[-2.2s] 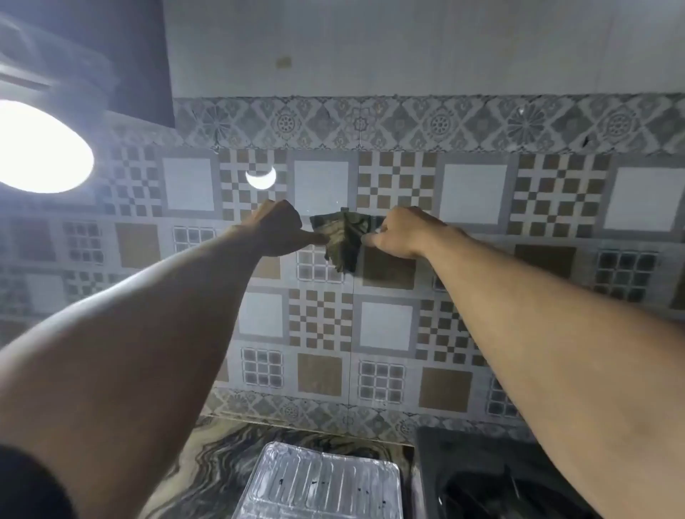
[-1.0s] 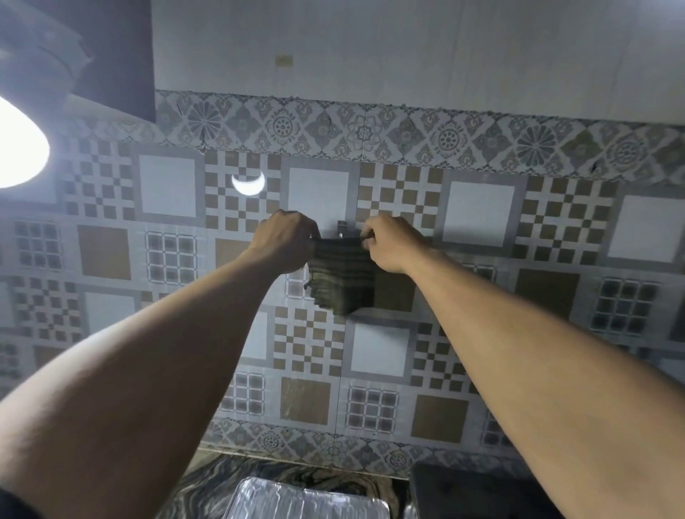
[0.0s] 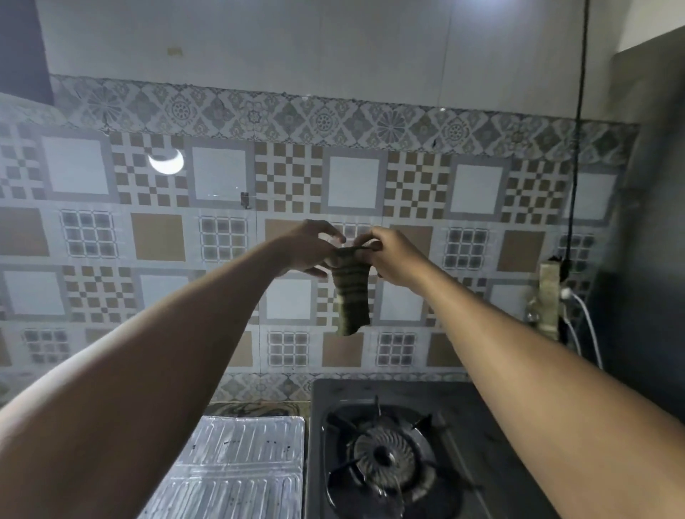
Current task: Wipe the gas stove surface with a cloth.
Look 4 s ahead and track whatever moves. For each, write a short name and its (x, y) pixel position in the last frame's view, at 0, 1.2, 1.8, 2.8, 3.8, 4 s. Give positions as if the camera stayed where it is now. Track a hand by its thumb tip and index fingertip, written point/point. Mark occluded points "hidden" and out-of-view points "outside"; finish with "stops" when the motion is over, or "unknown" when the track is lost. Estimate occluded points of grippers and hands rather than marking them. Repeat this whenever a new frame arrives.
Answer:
dark green striped cloth: (350, 289) (350, 374) (326, 388) (350, 389) (372, 387) (386, 389)
left hand: (335, 264)/(345, 244) (319, 385)/(318, 369) (316, 393)/(317, 376) (317, 391)/(325, 376) (354, 392)/(346, 387) (361, 392)/(355, 387)
right hand: (357, 249)/(352, 243) (364, 363)/(357, 366) (333, 390)/(327, 372) (353, 384)/(344, 370) (384, 390)/(370, 372) (396, 391)/(383, 371)

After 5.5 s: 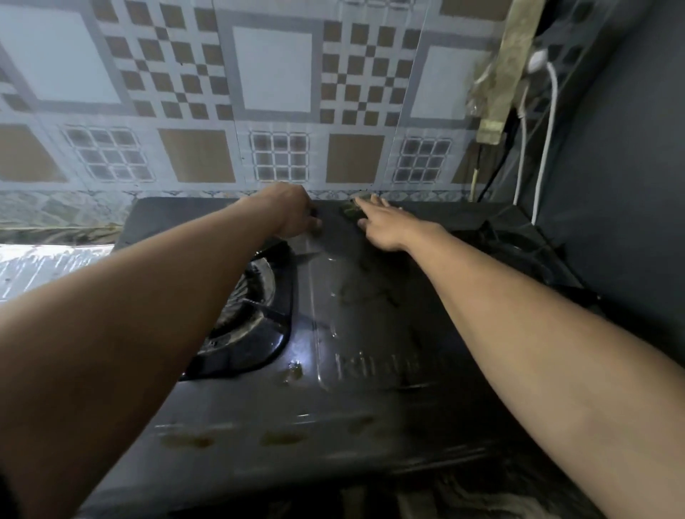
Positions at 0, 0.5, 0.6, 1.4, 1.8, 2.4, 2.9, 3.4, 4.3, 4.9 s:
dark green striped cloth: (353, 212) (388, 208) (393, 206) (438, 203) (451, 202) (473, 209) (497, 212) (480, 209) (379, 208) (344, 216)
left hand: (322, 225)/(307, 213) (374, 224)/(363, 215) (381, 225)/(372, 214) (416, 220)/(406, 210) (431, 219)/(424, 209) (432, 217)/(427, 205) (433, 218)/(427, 209) (431, 219)/(423, 209) (338, 231)/(328, 219) (310, 249)/(305, 239)
right hand: (363, 220)/(359, 194) (398, 217)/(398, 193) (402, 217)/(401, 192) (460, 212)/(451, 214) (475, 205)/(459, 201) (499, 203)/(467, 196) (520, 222)/(507, 207) (509, 210)/(477, 191) (385, 214)/(379, 194) (349, 226)/(345, 206)

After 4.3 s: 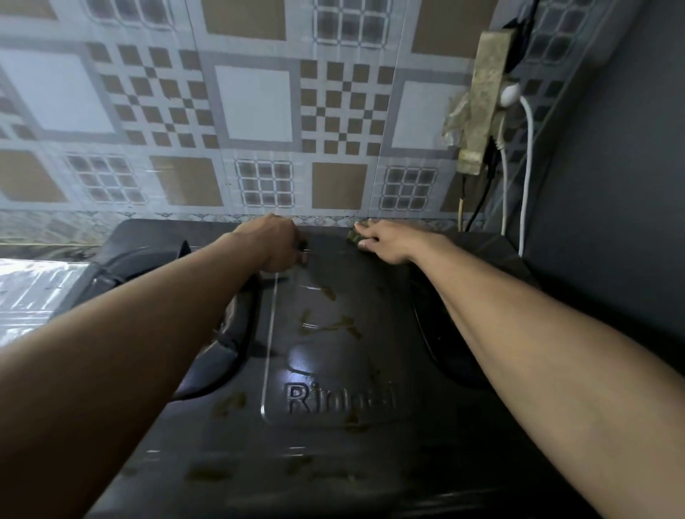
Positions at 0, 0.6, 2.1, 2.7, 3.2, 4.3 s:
dark green striped cloth: (355, 235) (315, 243) (335, 267) (358, 282) (316, 288) (320, 320)
left hand: (307, 257)/(301, 245) (273, 275)/(274, 264) (273, 299)/(273, 264) (270, 337)/(257, 299) (254, 362)/(241, 300) (261, 379)/(248, 324)
right hand: (359, 241)/(357, 222) (318, 253)/(319, 233) (308, 282)/(323, 260) (327, 298)/(347, 275) (290, 303)/(303, 283) (290, 342)/(307, 312)

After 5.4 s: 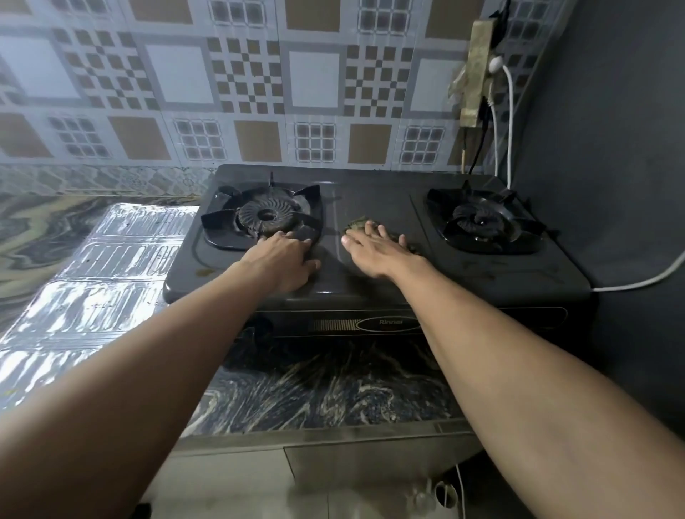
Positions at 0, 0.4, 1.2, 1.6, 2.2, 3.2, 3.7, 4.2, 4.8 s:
dark green striped cloth: (360, 228) (325, 245) (371, 254) (415, 256) (413, 252) (409, 254) (465, 253) (502, 256) (522, 260)
left hand: (318, 261)/(309, 240) (281, 271)/(286, 273) (317, 269)/(313, 269) (329, 269)/(320, 269) (307, 269)/(301, 276) (346, 266)/(347, 266) (418, 273)/(413, 272) (447, 273)/(439, 267) (460, 269)/(446, 265)
right hand: (348, 235)/(348, 229) (311, 258)/(313, 247) (364, 270)/(363, 259) (409, 269)/(406, 262) (392, 257)/(401, 247) (397, 263)/(397, 252) (459, 266)/(456, 254) (498, 269)/(491, 257) (513, 273)/(514, 260)

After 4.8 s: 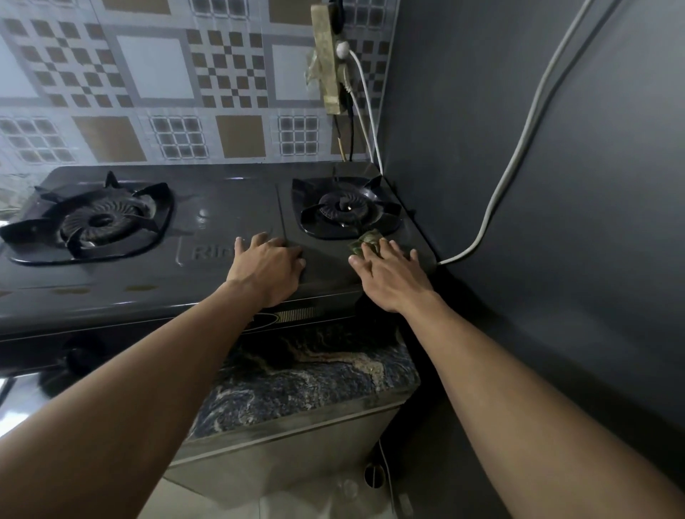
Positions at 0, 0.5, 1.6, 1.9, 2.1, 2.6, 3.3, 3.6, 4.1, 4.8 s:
dark green striped cloth: (368, 242) (396, 233) (324, 246) (301, 257) (283, 259) (221, 264) (130, 272) (88, 276) (42, 271) (48, 276)
left hand: (303, 258)/(299, 255) (336, 261)/(320, 253) (260, 262)/(259, 265) (245, 268)/(245, 272) (221, 279)/(222, 273) (131, 291)/(135, 277) (46, 309)/(53, 280) outside outside outside
right hand: (354, 256)/(367, 242) (377, 241)/(395, 234) (302, 259)/(322, 246) (283, 272)/(301, 255) (260, 280)/(282, 258) (186, 287)/(223, 260) (98, 286)/(133, 265) (47, 299)/(95, 270) outside/(49, 265) outside/(62, 270)

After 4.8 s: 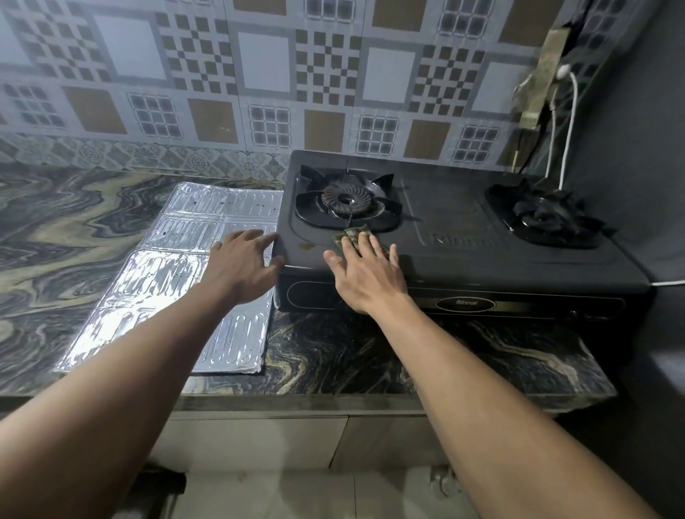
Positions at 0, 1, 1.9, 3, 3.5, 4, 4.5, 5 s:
dark green striped cloth: (354, 238) (289, 240) (386, 239) (381, 234) (398, 237) (366, 239) (394, 244) (307, 248)
left hand: (283, 256)/(276, 234) (283, 260)/(269, 251) (296, 255)/(281, 229) (311, 257)/(299, 233) (308, 262)/(298, 237) (312, 264)/(301, 237) (313, 265)/(297, 239) (276, 254)/(289, 251)
right hand: (331, 251)/(349, 235) (282, 258)/(280, 237) (369, 253)/(380, 235) (375, 253)/(373, 234) (383, 252)/(389, 235) (359, 253)/(361, 237) (384, 257)/(387, 242) (313, 256)/(304, 244)

